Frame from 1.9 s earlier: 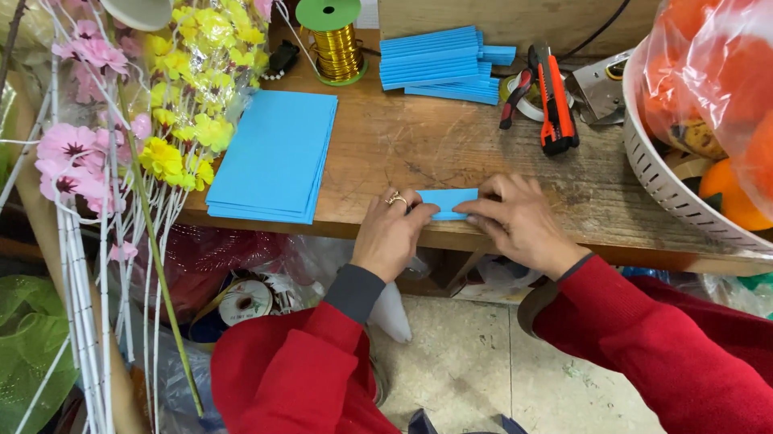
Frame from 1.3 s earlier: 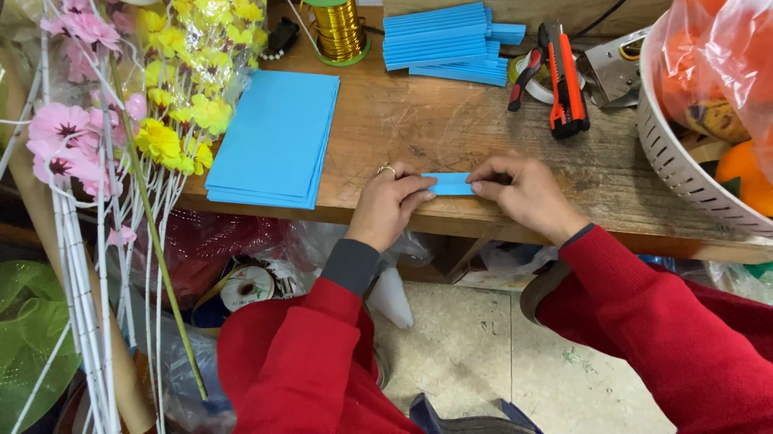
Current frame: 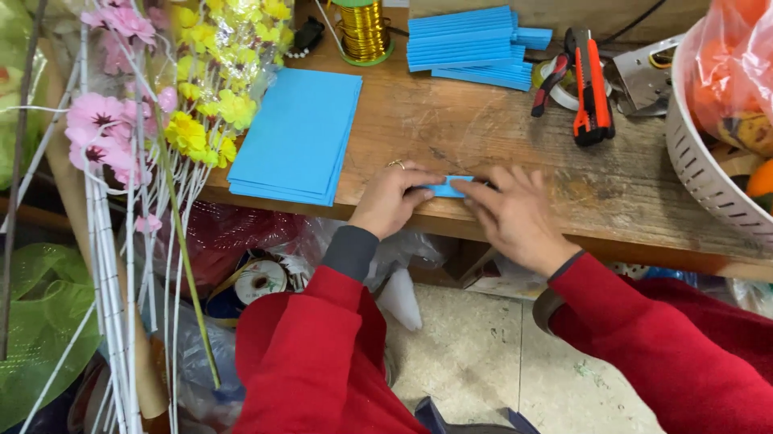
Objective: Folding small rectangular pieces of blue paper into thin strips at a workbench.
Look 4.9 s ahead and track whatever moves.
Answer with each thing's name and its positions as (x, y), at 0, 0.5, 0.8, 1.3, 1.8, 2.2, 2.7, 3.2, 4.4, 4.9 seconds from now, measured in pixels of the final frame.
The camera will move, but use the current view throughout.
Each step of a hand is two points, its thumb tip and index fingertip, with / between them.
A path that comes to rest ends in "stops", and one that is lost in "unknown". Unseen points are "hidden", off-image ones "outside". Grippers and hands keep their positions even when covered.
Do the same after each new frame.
pleated blue paper strip: (454, 187) (442, 188) (442, 187) (441, 190) (443, 189) (464, 195) (468, 197) (467, 196) (472, 196) (476, 193)
left hand: (433, 194)/(443, 182) (415, 186)/(428, 183) (414, 187)/(428, 181) (416, 192)/(422, 187) (414, 192)/(422, 187) (418, 190)/(420, 189) (426, 187)/(424, 186) (424, 196)/(420, 188) (421, 200)/(418, 194) (466, 243)/(446, 189)
right hand: (469, 202)/(456, 190) (469, 199)/(456, 187) (467, 198)/(455, 188) (463, 198)/(449, 189) (463, 201)/(451, 192) (443, 206)/(439, 195) (441, 207)/(440, 197) (439, 205)/(438, 195) (526, 220)/(518, 200) (526, 220)/(517, 197)

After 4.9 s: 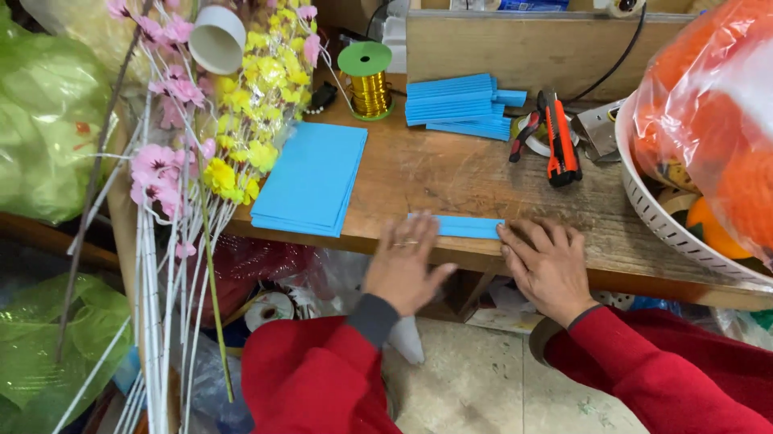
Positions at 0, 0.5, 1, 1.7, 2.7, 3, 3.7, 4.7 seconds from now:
pleated blue paper strip: (461, 227) (441, 227) (452, 223) (462, 240) (458, 236) stops
left hand: (454, 270)/(436, 223) (440, 263)/(409, 258) (436, 235)/(431, 218) (443, 254)/(451, 241) (443, 240)/(448, 228) (443, 244)/(448, 233) (443, 241)/(450, 236) (437, 242)/(439, 228)
right hand: (506, 250)/(498, 230) (467, 259)/(468, 227) (484, 241)/(476, 207) (484, 249)/(473, 245) (473, 233)/(470, 229) (472, 238)/(472, 232) (472, 237)/(472, 230) (497, 246)/(486, 226)

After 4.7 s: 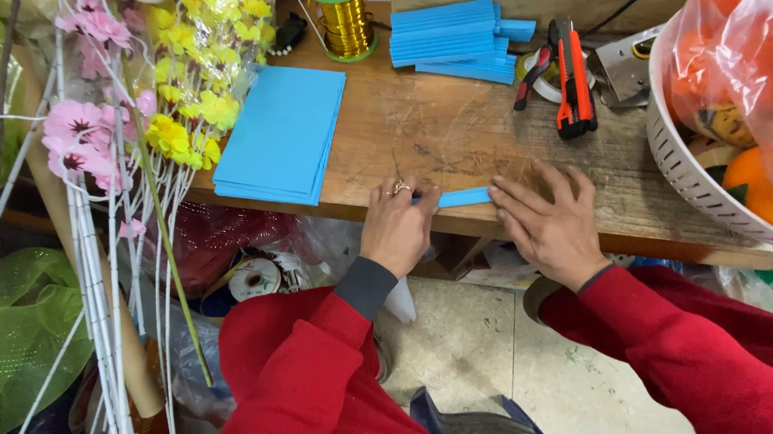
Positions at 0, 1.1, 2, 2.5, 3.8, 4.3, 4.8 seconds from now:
pleated blue paper strip: (461, 198) (459, 194) (417, 198) (466, 214) (464, 197) stops
left hand: (435, 208)/(437, 191) (433, 237)/(421, 188) (432, 216)/(427, 229) (477, 244)/(464, 245) (444, 207)/(444, 201) (442, 199)/(441, 196) (440, 196)/(442, 191)
right hand: (504, 211)/(491, 189) (515, 209)/(504, 190) (454, 237)/(456, 203) (471, 234)/(468, 220) (487, 196)/(483, 192) (484, 191)/(486, 187) (480, 190)/(479, 182)

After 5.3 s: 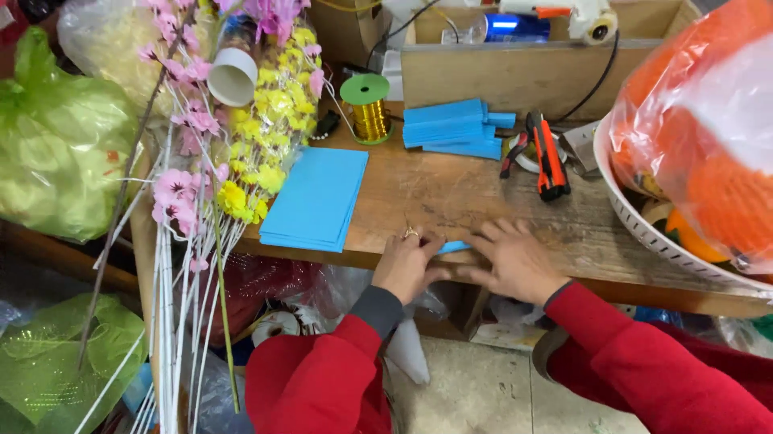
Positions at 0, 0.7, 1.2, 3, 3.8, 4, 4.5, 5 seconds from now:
pleated blue paper strip: (453, 247) (453, 289) (450, 332) hidden hidden hidden hidden hidden
blue paper sheet: (315, 195) (315, 195) (315, 195) (315, 195) (318, 204) (318, 209) (313, 207) (411, 203)
left hand: (450, 277)/(446, 242) (457, 272)/(442, 253) (450, 301)/(446, 294) (358, 248)/(377, 253) (304, 272)/(322, 273) (304, 269)/(321, 269) (327, 264)/(336, 264) (337, 274)/(343, 275)
right hand: (467, 271)/(463, 240) (453, 285)/(453, 292) (451, 364)/(464, 384) unknown

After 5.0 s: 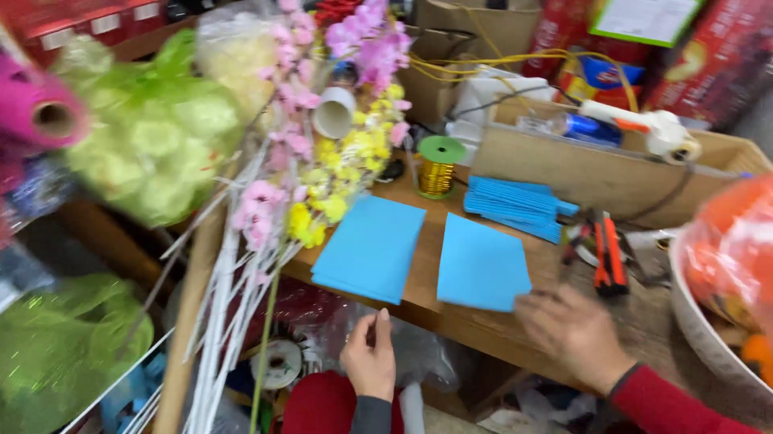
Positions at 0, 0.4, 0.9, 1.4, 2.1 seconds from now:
blue paper sheet: (482, 264) (596, 278) (614, 267) (640, 273) (573, 266)
left hand: (389, 316)/(391, 318) (498, 329)/(497, 315) (488, 308)/(484, 310) (515, 333)/(507, 310) (537, 374)/(509, 316)
right hand: (523, 320)/(517, 306) (538, 332)/(528, 323) (538, 342)/(532, 322) (509, 355)/(513, 317) (517, 366)/(518, 320)

